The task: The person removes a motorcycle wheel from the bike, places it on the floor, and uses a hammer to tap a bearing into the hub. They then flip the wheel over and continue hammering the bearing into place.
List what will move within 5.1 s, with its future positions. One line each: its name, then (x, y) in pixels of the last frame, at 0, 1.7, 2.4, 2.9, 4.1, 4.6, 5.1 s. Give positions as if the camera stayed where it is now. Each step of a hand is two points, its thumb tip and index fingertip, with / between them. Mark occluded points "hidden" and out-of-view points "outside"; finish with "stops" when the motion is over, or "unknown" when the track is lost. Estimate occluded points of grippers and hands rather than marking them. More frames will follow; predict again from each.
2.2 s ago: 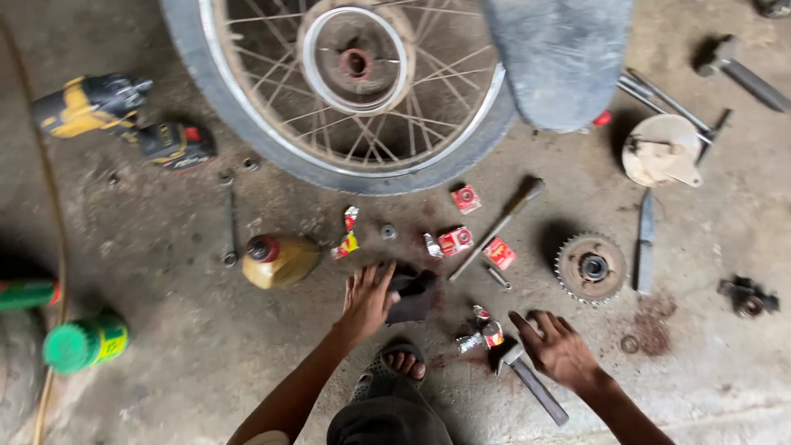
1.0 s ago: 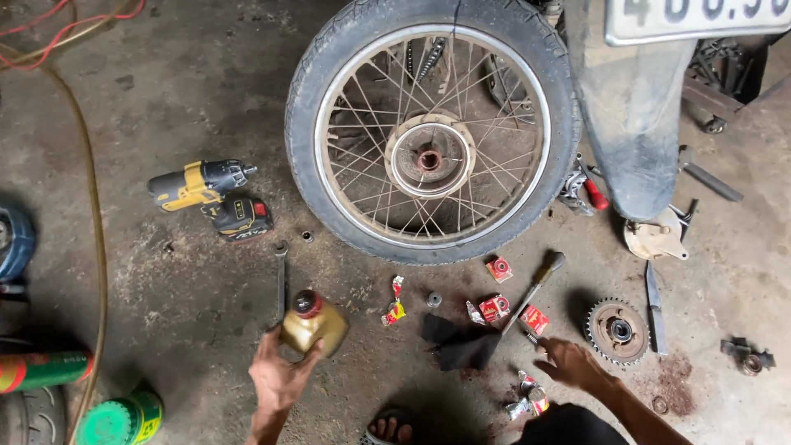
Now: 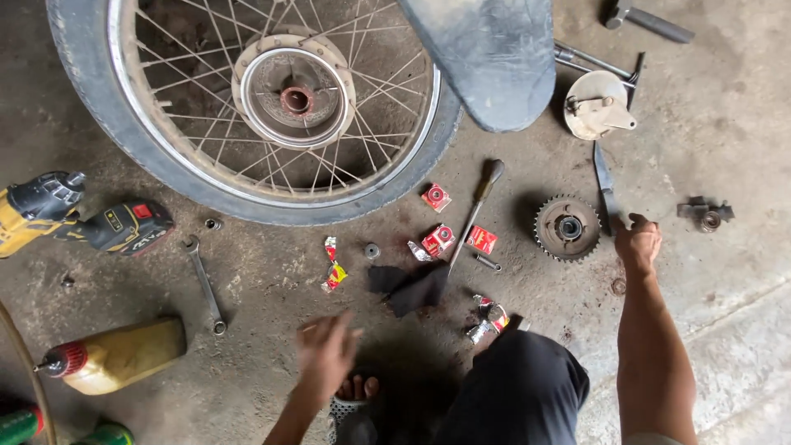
spoked motorcycle wheel: (282, 80) (282, 80) (282, 80) (282, 80) (310, 134) (295, 128) (287, 114)
black rag: (409, 287) hidden (218, 284) (230, 315) stops
steel knife: (607, 192) hidden (464, 213) (429, 215) (364, 179) (378, 153) (388, 164)
left hand: (354, 330)/(350, 304) (494, 266)/(489, 255) (198, 321)/(191, 308) outside (218, 82)/(79, 30) (187, 84)/(53, 22) (154, 49)/outside
right hand: (611, 213)/(628, 214) (517, 283)/(520, 294) (477, 254)/(476, 271) (453, 243)/(454, 232) (367, 194)/(362, 202) (372, 180)/(370, 185) (399, 170)/(394, 165)

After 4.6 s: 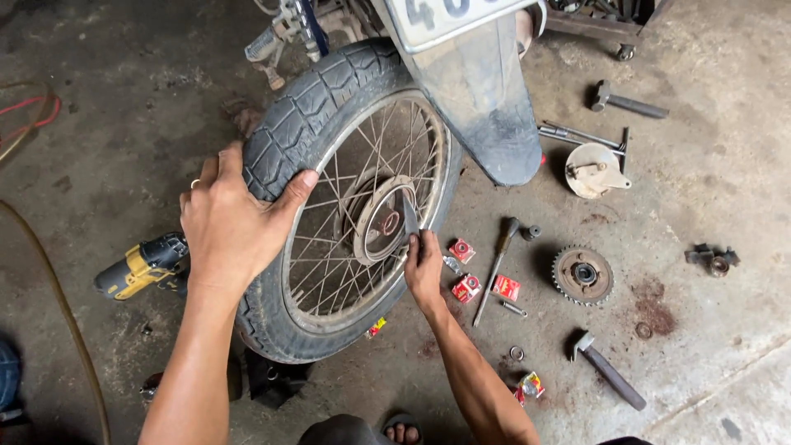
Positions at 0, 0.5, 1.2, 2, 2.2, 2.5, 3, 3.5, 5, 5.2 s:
spoked motorcycle wheel: (356, 204) (349, 195) (348, 189) (348, 186) (349, 185) (348, 186) (349, 182) (348, 185) (352, 191) (354, 191)
steel knife: (412, 222) (417, 231) (419, 236) (423, 231) (422, 232) (431, 223) (421, 227) (435, 208) (391, 247) (392, 236)
left hand: (313, 179)/(243, 148) (291, 159)/(243, 127) (282, 148)/(243, 121) (282, 147)/(242, 119) (282, 147)/(243, 119) (279, 145)/(242, 112) (279, 144)/(242, 109) (272, 152)/(242, 114) (283, 164)/(245, 116) (286, 168)/(243, 117)
right hand: (408, 244)/(405, 249) (428, 237)/(424, 232) (417, 247)/(413, 246) (428, 241)/(418, 234) (431, 240)/(423, 237) (442, 236)/(431, 228) (435, 242)/(419, 222) (451, 220)/(435, 215) (404, 256)/(400, 259) (403, 251)/(398, 254)

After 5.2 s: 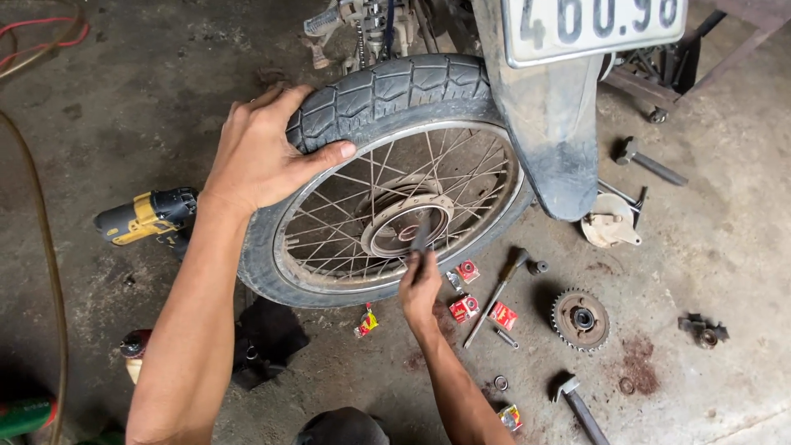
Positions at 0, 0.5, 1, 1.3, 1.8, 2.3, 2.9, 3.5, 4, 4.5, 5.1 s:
spoked motorcycle wheel: (392, 188) (388, 198) (397, 204) (360, 238) (366, 264) (345, 264) (319, 280) (332, 277) (357, 291) (347, 276) (344, 283)
black rag: (268, 342) (268, 342) (268, 342) (268, 342) (289, 377) (307, 409) (404, 281) (365, 297) (382, 316) (388, 298) (450, 354)
steel knife: (420, 241) (413, 252) (446, 265) (564, 364) (516, 390) stops
left hand: (352, 150)/(317, 88) (350, 157)/(315, 97) (345, 173)/(304, 111) (268, 284)/(212, 224) (263, 311)/(187, 275) (273, 324)/(186, 274) (264, 329)/(185, 272) (266, 338)/(188, 284) (272, 357)/(199, 296) (260, 338)/(196, 284) (261, 335)/(196, 281)
right hand: (419, 258)/(414, 260) (405, 263)/(402, 267) (436, 285)/(440, 275) (542, 333)/(534, 335) (302, 434)/(293, 403) (353, 423)/(351, 414) (414, 303)/(411, 281) (384, 279)/(386, 294) (401, 287)/(400, 288) (407, 323)/(410, 318) (431, 352)/(444, 348)

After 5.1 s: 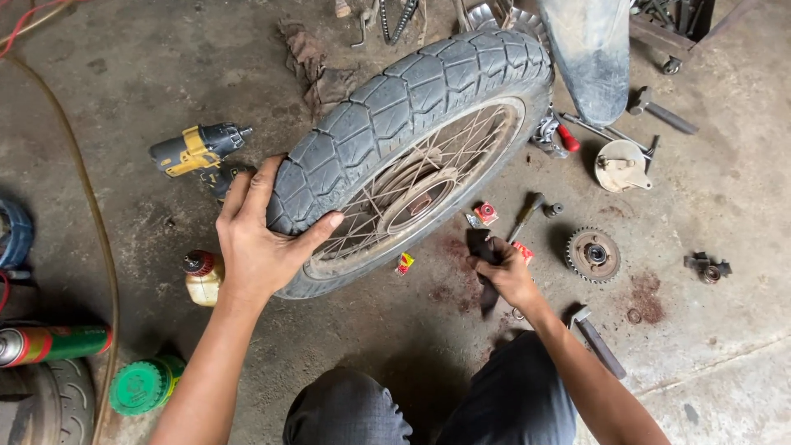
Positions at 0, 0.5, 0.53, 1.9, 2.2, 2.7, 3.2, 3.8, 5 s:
spoked motorcycle wheel: (408, 167) (414, 165) (413, 164) (382, 193) (378, 199) (375, 263) (365, 324) (378, 356) (387, 352)
black rag: (484, 262) (438, 210) (440, 211) (513, 249) (535, 242) (538, 272) (512, 313) (517, 375) (501, 287)
left hand: (336, 215)/(284, 161) (342, 220)/(290, 166) (342, 220)/(290, 166) (282, 263)/(233, 203) (232, 262)/(210, 194) (237, 308)/(221, 289) (252, 316)/(229, 341) (251, 390)/(260, 413) (393, 385)/(403, 367)
right hand: (464, 266)/(477, 263) (443, 231)/(436, 222) (444, 229)/(437, 220) (510, 219)/(508, 223) (545, 215)/(526, 209) (552, 242)/(526, 250) (495, 308)/(495, 308) (513, 361)/(512, 364) (497, 273)/(501, 272)

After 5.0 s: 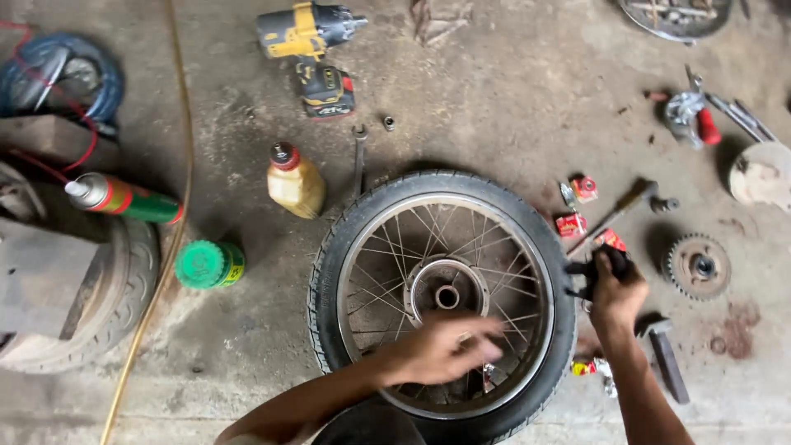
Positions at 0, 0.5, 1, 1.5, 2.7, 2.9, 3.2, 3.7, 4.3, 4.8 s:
yellow oil bottle with red cap: (295, 182) (293, 176) (295, 174) (365, 271) (356, 287) (355, 261) (276, 187) (225, 164) (228, 175) (228, 180)
black rag: (598, 271) (606, 296) (612, 294) stops
left hand: (484, 336)/(500, 322) (320, 194)/(263, 187) (313, 201)/(276, 183) (339, 288)/(349, 252) (329, 285)/(360, 260) (334, 276)/(344, 241) (295, 209)/(256, 188) (253, 167)/(218, 168) (249, 175)/(211, 169) (233, 218)/(184, 209)
right hand: (599, 254)/(602, 255) (595, 301)/(634, 292) (540, 240)/(499, 244) (513, 270)/(451, 281) (468, 282)/(435, 307) (487, 279)/(456, 300) (472, 282)/(453, 290) (445, 311)/(445, 291) (485, 292)/(450, 290) (428, 299)/(432, 284)

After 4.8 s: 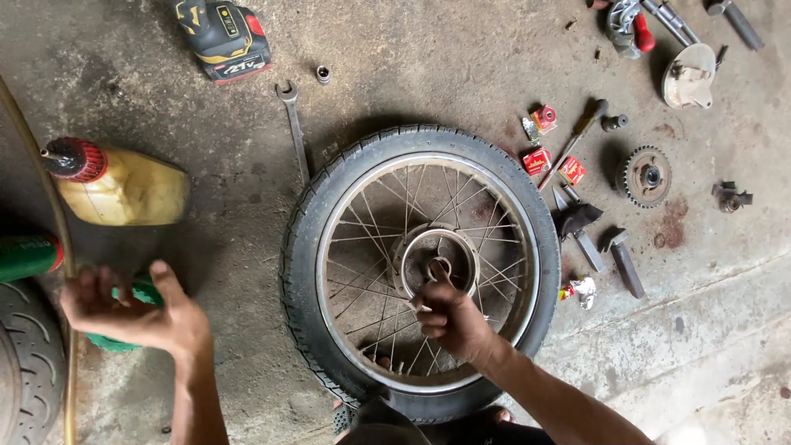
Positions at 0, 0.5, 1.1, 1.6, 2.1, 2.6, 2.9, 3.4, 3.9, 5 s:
black rag: (577, 219) (577, 219) (577, 219) (577, 219) (577, 219) (574, 220) (578, 218) (635, 251) (624, 280) (538, 286)
small steel bearing: (544, 157) (544, 157) (544, 157) (544, 157) (544, 157) (544, 157) (551, 153) (564, 146) (603, 272) (516, 260)
left hand: (155, 264)/(71, 278) (193, 296)/(140, 298) (212, 293)/(205, 284) (250, 277)/(244, 267) (302, 265)/(298, 253) (534, 158)/(537, 145) (556, 150)/(549, 153) (565, 162)/(565, 142) (615, 286)/(629, 274) (530, 273)/(534, 230)
right hand: (430, 288)/(425, 266) (473, 258)/(464, 234) (466, 266)/(457, 268) (473, 295)/(438, 268) (471, 311)/(468, 263) (565, 234)/(581, 209) (597, 226)/(601, 232) (668, 251)/(667, 255) (668, 278)/(642, 274) (576, 276)/(581, 265)

